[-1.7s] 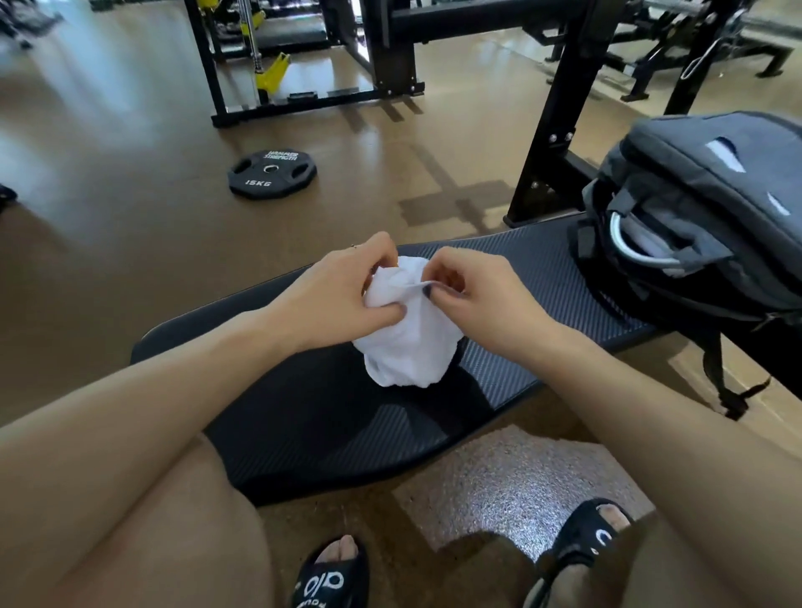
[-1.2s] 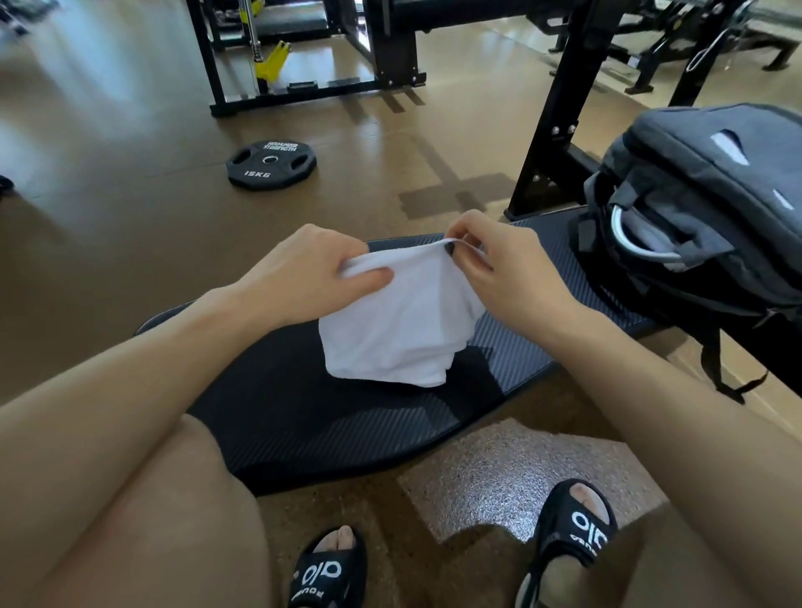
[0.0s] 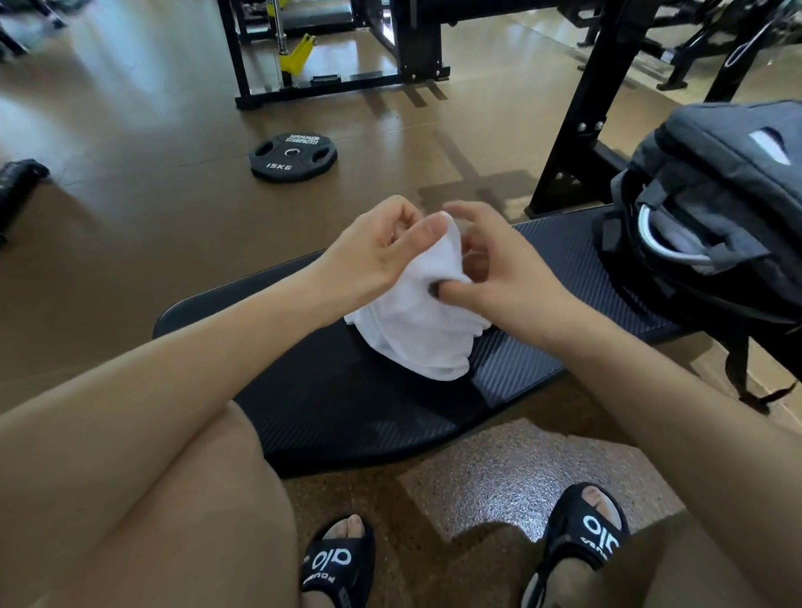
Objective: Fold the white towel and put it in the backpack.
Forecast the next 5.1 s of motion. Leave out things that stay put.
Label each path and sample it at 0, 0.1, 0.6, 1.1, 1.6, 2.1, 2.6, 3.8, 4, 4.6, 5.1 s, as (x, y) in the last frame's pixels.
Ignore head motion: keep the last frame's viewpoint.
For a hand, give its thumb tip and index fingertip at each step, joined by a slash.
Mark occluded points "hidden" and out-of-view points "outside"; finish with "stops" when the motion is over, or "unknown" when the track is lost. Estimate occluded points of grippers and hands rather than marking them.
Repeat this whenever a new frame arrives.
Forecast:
white towel: (416, 311) (428, 311) (455, 287) (434, 302) (427, 290) (418, 266) (401, 307) (415, 333) (416, 328) (426, 327) (417, 319)
left hand: (449, 214)/(424, 237) (464, 246)/(429, 242) (410, 221)/(410, 237) (380, 269)/(388, 258) (351, 262)/(337, 261) (269, 182)/(262, 191) (340, 230)/(331, 247) (417, 304)/(415, 253) (413, 305)/(414, 262) (398, 269)/(407, 247) (383, 259)/(369, 263)
right hand: (438, 289)/(430, 217) (453, 262)/(445, 242) (536, 246)/(536, 188) (471, 238)/(453, 235) (538, 210)/(518, 215) (549, 208)/(534, 215) (477, 296)/(472, 302) (411, 252)/(393, 268) (421, 248)/(402, 252) (432, 230)/(421, 233) (447, 260)/(430, 278)

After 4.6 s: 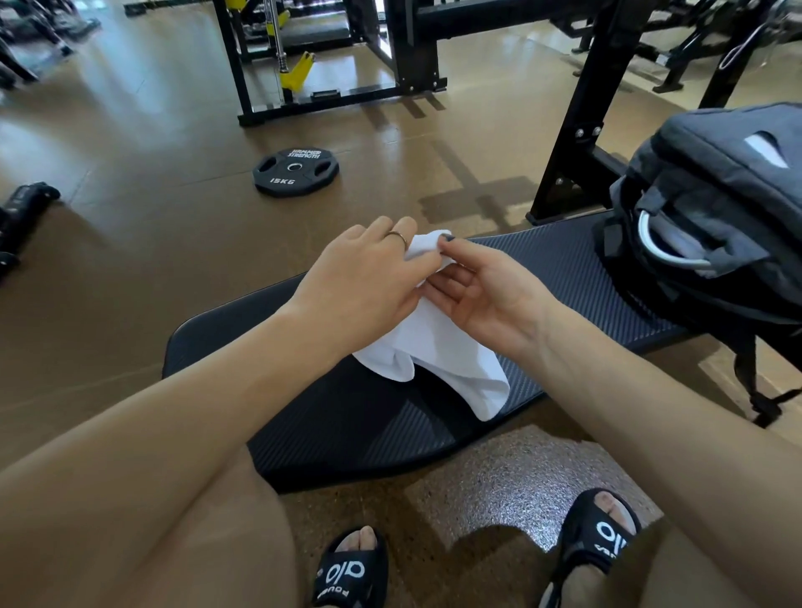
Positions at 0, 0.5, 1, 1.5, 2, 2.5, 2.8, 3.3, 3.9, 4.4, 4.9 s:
white towel: (432, 338) (424, 331) (396, 358) (372, 300) (358, 333) (342, 335) (363, 291) (353, 281) (367, 270) (369, 243) (374, 257)
left hand: (403, 282)/(411, 261) (388, 274)/(375, 278) (389, 275)/(383, 274) (313, 215)/(307, 217) (270, 251)/(251, 245) (226, 240)/(207, 235) (212, 209)/(177, 213) (197, 210)/(158, 221) (219, 208)/(161, 234) (189, 167)/(168, 174) (178, 139)/(169, 143)
right hand: (436, 243)/(425, 247) (451, 271)/(435, 289) (402, 344)/(394, 322) (510, 258)/(504, 267) (500, 290)/(465, 299) (498, 261)/(547, 269) (521, 179)/(537, 177) (510, 144)/(543, 166) (541, 120)/(553, 147) (552, 115)/(552, 125) (574, 126)/(578, 130)

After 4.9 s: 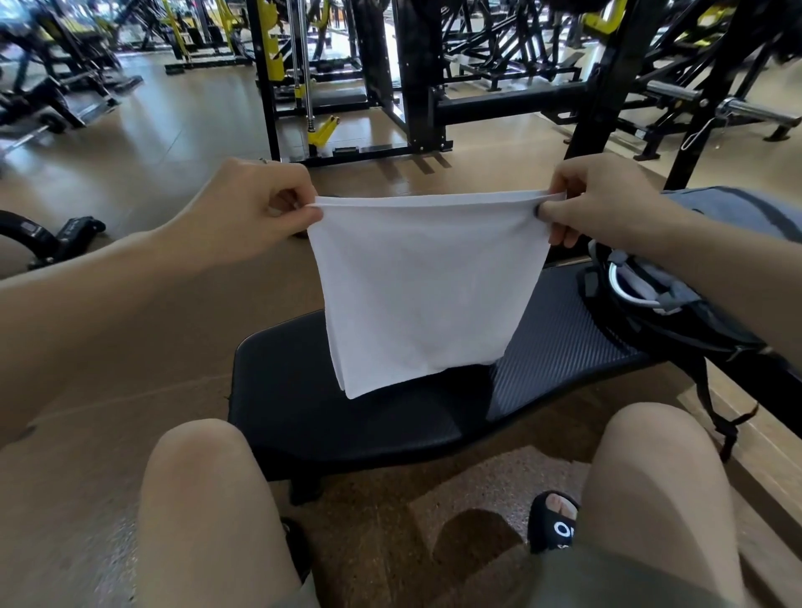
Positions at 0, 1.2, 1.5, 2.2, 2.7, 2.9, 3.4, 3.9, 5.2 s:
white towel: (426, 286) (414, 322) (414, 335) (419, 330) (432, 319) (433, 305) (451, 304) (441, 299) (417, 293)
left hand: (316, 212)/(309, 213) (418, 220)/(394, 183) (418, 230)/(387, 191) (426, 232)/(419, 221) (389, 274)/(397, 259) (360, 308)/(364, 300) (343, 310)/(350, 290) (335, 296)/(320, 304) (261, 253)/(305, 235)
right hand: (552, 211)/(554, 214) (418, 228)/(402, 187) (430, 216)/(410, 221) (447, 219)/(421, 201) (450, 196)/(434, 209) (476, 169)/(461, 189) (555, 179)/(530, 194) (553, 182)/(527, 189) (556, 200)/(533, 205)

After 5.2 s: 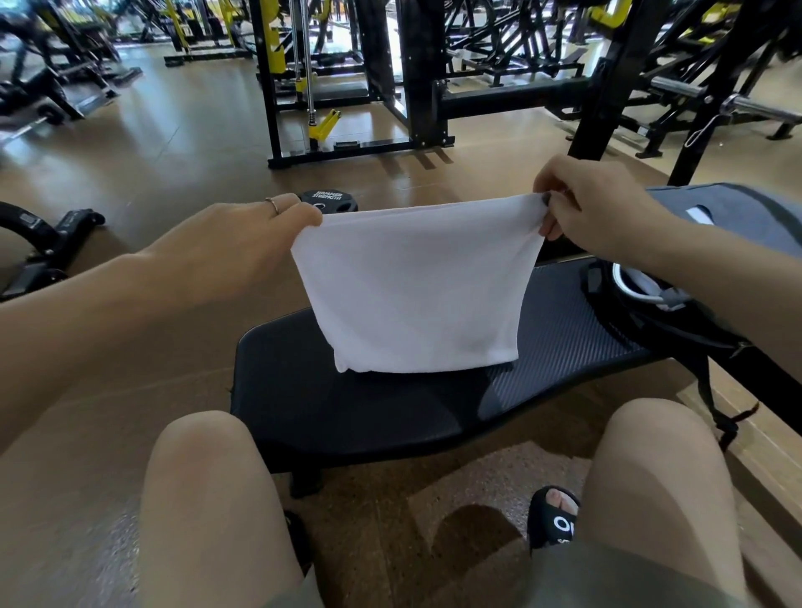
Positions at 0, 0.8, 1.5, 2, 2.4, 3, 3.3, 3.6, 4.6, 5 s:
white towel: (421, 286) (405, 239) (397, 262) (401, 261) (409, 352) (410, 359) stops
left hand: (266, 244)/(310, 225) (238, 203)/(260, 182) (245, 192)/(271, 187) (287, 298)/(302, 293) (332, 422)/(350, 419) (382, 349)/(384, 318) (381, 340)/(368, 312) (385, 341)/(364, 311) (530, 426)/(514, 398) (500, 423)/(511, 407)
right hand: (564, 192)/(540, 198) (542, 161)/(537, 169) (500, 187)/(492, 192) (503, 278)/(504, 283) (520, 393)/(522, 397) (436, 349)/(424, 324) (434, 329)/(434, 310) (388, 317)/(383, 294) (470, 292)/(480, 265) (470, 289)/(470, 284)

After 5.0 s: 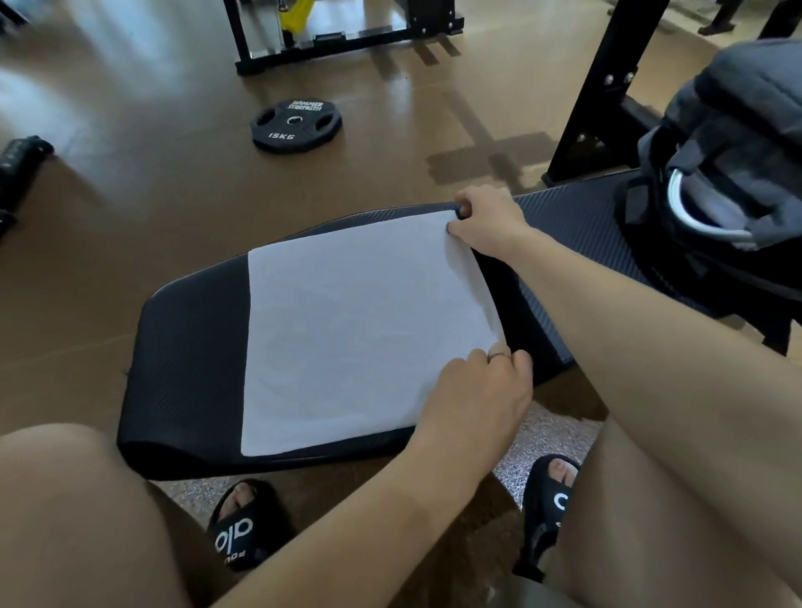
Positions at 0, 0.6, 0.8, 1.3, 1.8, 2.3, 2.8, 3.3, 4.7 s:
white towel: (363, 328) (341, 329) (320, 335) (304, 350) (311, 347) (326, 348) (328, 341) (316, 342) (304, 338)
left hand: (482, 416)/(497, 398) (428, 363)/(423, 380) (355, 397)/(351, 417) (266, 440)/(279, 450) (238, 311)/(227, 320) (255, 261)/(258, 266) (257, 247)/(253, 250) (281, 292)/(265, 290) (257, 312)/(274, 299)
right hand: (455, 224)/(456, 217) (434, 192)/(440, 180) (353, 174)/(362, 161) (265, 256)/(267, 240) (336, 236)/(322, 213) (337, 238)/(324, 218) (344, 238)/(340, 217) (329, 296)/(325, 252) (271, 475)/(265, 431)

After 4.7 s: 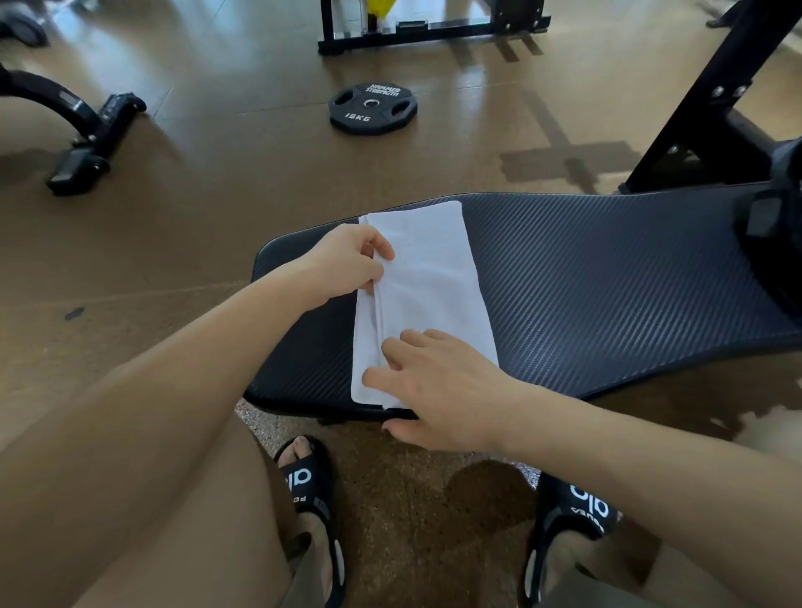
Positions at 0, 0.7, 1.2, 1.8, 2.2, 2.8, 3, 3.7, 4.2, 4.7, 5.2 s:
left hand: (371, 272)/(389, 262) (371, 263)/(380, 238) (365, 245)/(372, 212) (367, 247)/(369, 215) (363, 254)/(365, 221) (345, 226)/(350, 194) (385, 253)/(374, 224) (375, 246)/(355, 216) (382, 366)/(386, 300) (384, 418)/(393, 345) (388, 409)/(375, 373)
right hand: (384, 421)/(378, 381) (387, 395)/(349, 376) (380, 393)/(346, 372) (369, 391)/(352, 381) (372, 395)/(359, 388) (398, 283)/(394, 268) (410, 258)/(411, 216) (409, 246)/(407, 213) (432, 363)/(408, 315) (453, 426)/(423, 348) (445, 391)/(429, 341)

